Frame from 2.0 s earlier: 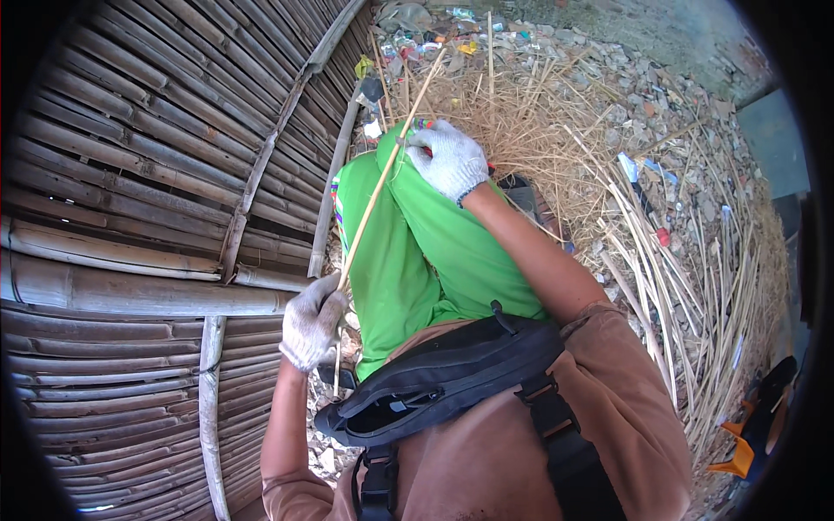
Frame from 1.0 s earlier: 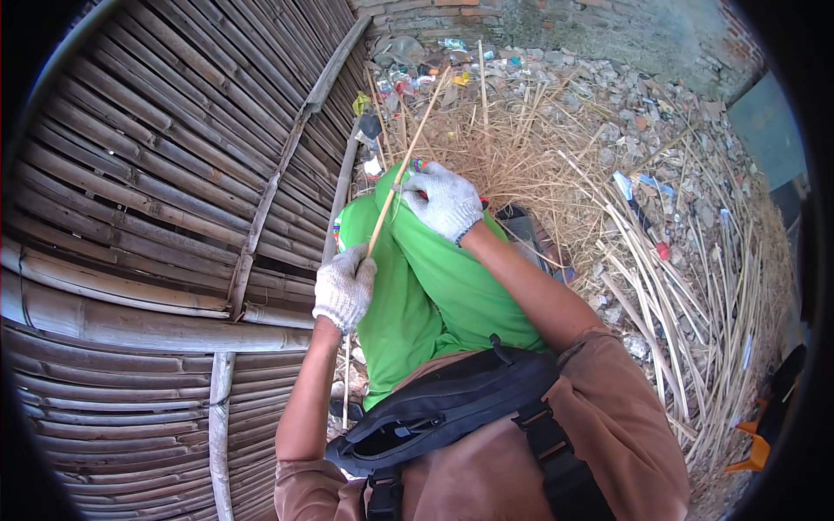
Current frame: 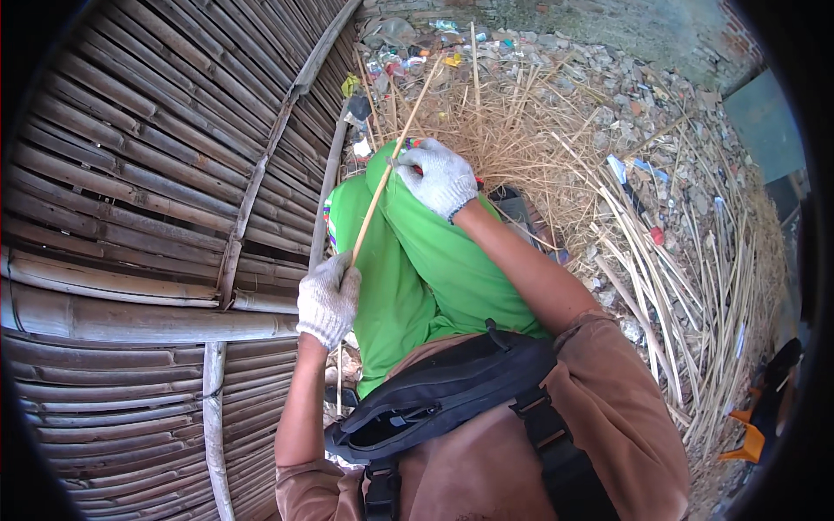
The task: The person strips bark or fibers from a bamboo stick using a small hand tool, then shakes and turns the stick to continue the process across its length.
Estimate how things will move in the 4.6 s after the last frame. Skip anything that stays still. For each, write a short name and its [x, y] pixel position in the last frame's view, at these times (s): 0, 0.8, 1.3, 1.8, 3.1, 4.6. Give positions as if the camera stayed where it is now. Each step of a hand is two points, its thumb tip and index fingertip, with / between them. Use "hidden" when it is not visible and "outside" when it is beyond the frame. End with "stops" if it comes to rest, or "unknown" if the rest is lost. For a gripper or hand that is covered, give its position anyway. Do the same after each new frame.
thin bamboo stick: [384, 178] [337, 273] [350, 224] [337, 176] [500, 118] [397, 225]
small red-handled knife: [416, 169] [419, 167] [450, 144] [474, 126] [506, 91] [454, 118]
left hand: [352, 271]/[348, 255] [282, 430]/[280, 415] [323, 356]/[329, 358] [334, 261]/[347, 255] [412, 216]/[403, 195] [404, 206]/[416, 213]
right hand: [398, 168]/[404, 167] [404, 166]/[409, 163] [419, 136]/[422, 132] [458, 138]/[470, 127] [486, 86]/[491, 101] [429, 108]/[438, 133]

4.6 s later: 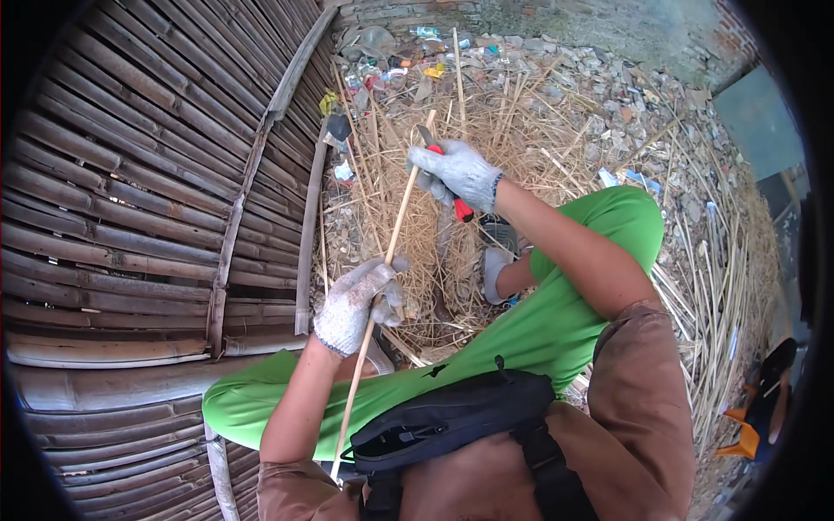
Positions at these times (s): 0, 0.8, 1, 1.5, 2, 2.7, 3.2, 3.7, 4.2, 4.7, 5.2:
thin bamboo stick: [382, 283] [362, 275] [375, 275] [376, 281] [391, 276] [384, 285] [381, 284] [388, 286] stops
small red-handled knife: [438, 154] [434, 179] [427, 199] [430, 198] [423, 204] [414, 229] [420, 209] [430, 183] [420, 230] [446, 187] [421, 229]
left hand: [388, 265]/[401, 265] [362, 251]/[373, 248] [373, 256]/[389, 253] [377, 259]/[390, 259] [391, 262]/[405, 259] [387, 262]/[399, 262] [383, 267]/[398, 267] [391, 272]/[406, 273] [394, 269]/[407, 269] [398, 273]/[413, 278] [394, 270]/[408, 273]
right hand: [411, 146]/[421, 170] [410, 189]/[426, 175] [394, 191]/[410, 206] [405, 201]/[423, 208] [396, 207]/[410, 213] [398, 231]/[418, 227] [410, 207]/[428, 208] [416, 189]/[436, 191] [406, 234]/[427, 228] [429, 192]/[449, 194] [407, 233]/[428, 232]

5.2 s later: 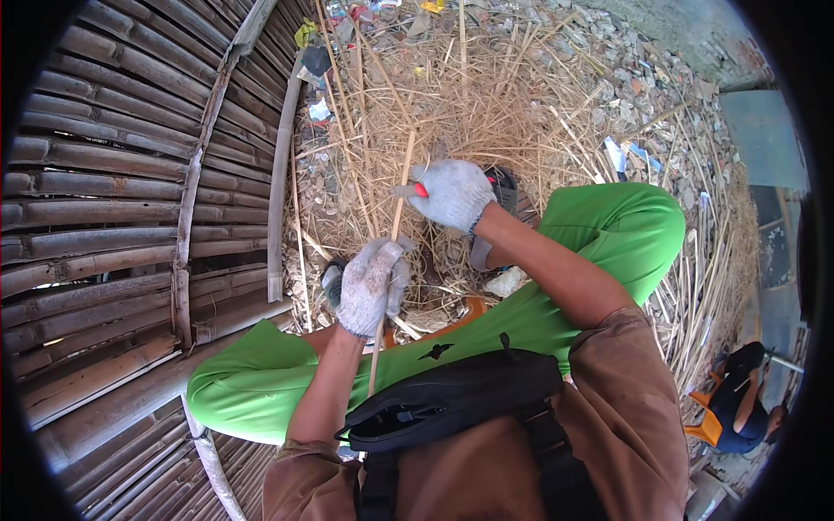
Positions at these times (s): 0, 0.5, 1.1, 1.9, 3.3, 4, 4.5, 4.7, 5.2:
small red-handled knife: [421, 190] [477, 124] [420, 180] [426, 166] [441, 150] [469, 122] [434, 151] [443, 145] [427, 166]
right hand: [405, 195]/[428, 193] [459, 127]/[474, 134] [409, 181]/[428, 180] [416, 169]/[434, 170] [432, 133]/[457, 146] [454, 121]/[472, 131] [416, 153]/[447, 158] [426, 143]/[454, 152] [411, 169]/[437, 169]

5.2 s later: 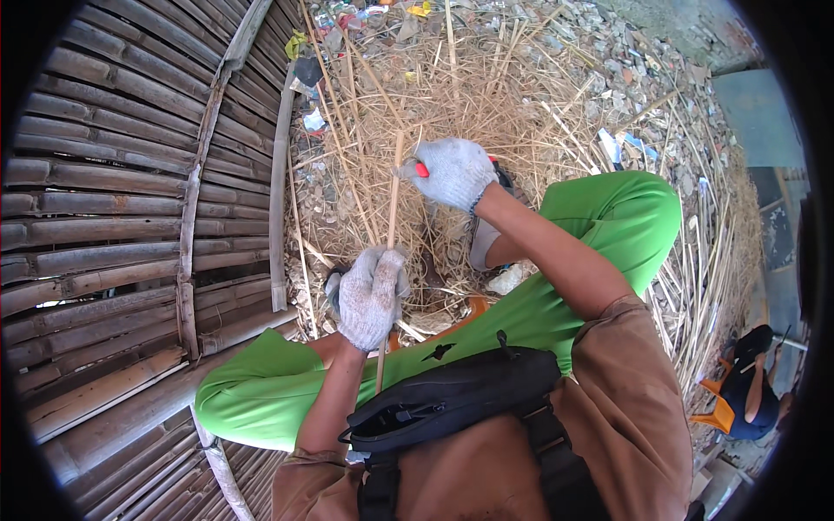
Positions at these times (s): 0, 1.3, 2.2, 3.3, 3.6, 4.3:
small red-handled knife: [421, 169] [410, 193] [407, 194] [423, 166] [413, 176] [414, 174]
right hand: [405, 173]/[431, 171] [402, 200]/[419, 196] [393, 196]/[420, 191] [394, 174]/[428, 173] [388, 182]/[424, 175] [399, 176]/[420, 172]

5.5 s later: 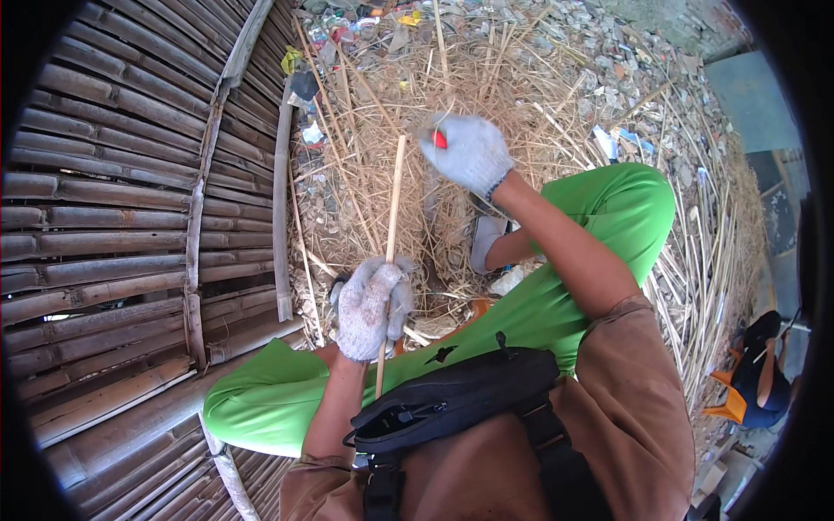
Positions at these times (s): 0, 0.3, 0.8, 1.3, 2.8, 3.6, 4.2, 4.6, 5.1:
thin bamboo stick: [390, 262] [389, 263] [384, 262] [385, 263] [389, 266] [393, 263] [393, 263] [400, 267] [407, 271]
small red-handled knife: [439, 138] [417, 167] [409, 188] [446, 134] [429, 134] [437, 135] [436, 135] [440, 122] [435, 130]
right hand: [417, 140]/[443, 144] [395, 173]/[427, 171] [387, 188]/[414, 183] [425, 132]/[445, 140] [409, 143]/[436, 143] [418, 140]/[440, 141] stops

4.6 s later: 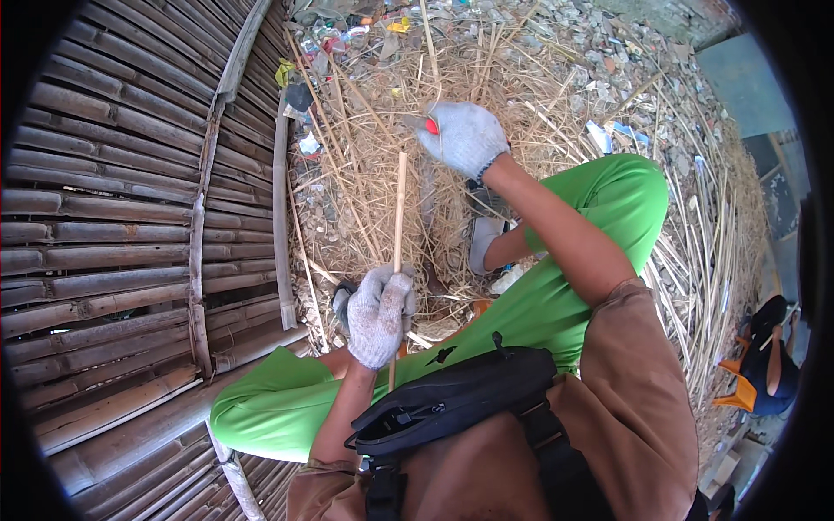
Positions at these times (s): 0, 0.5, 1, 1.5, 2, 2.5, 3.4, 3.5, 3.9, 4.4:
small red-handled knife: [430, 126] [426, 134] [413, 157] [406, 186] [404, 194] [436, 124] [403, 192] [406, 168] [404, 188] [417, 162]
right hand: [412, 140]/[437, 140] [410, 144]/[434, 144] [400, 168]/[419, 160] [397, 185]/[417, 180] [392, 204]/[413, 191] [418, 131]/[437, 130] [391, 200]/[412, 188] [394, 175]/[416, 165] [392, 192]/[414, 181] [401, 166]/[424, 161]

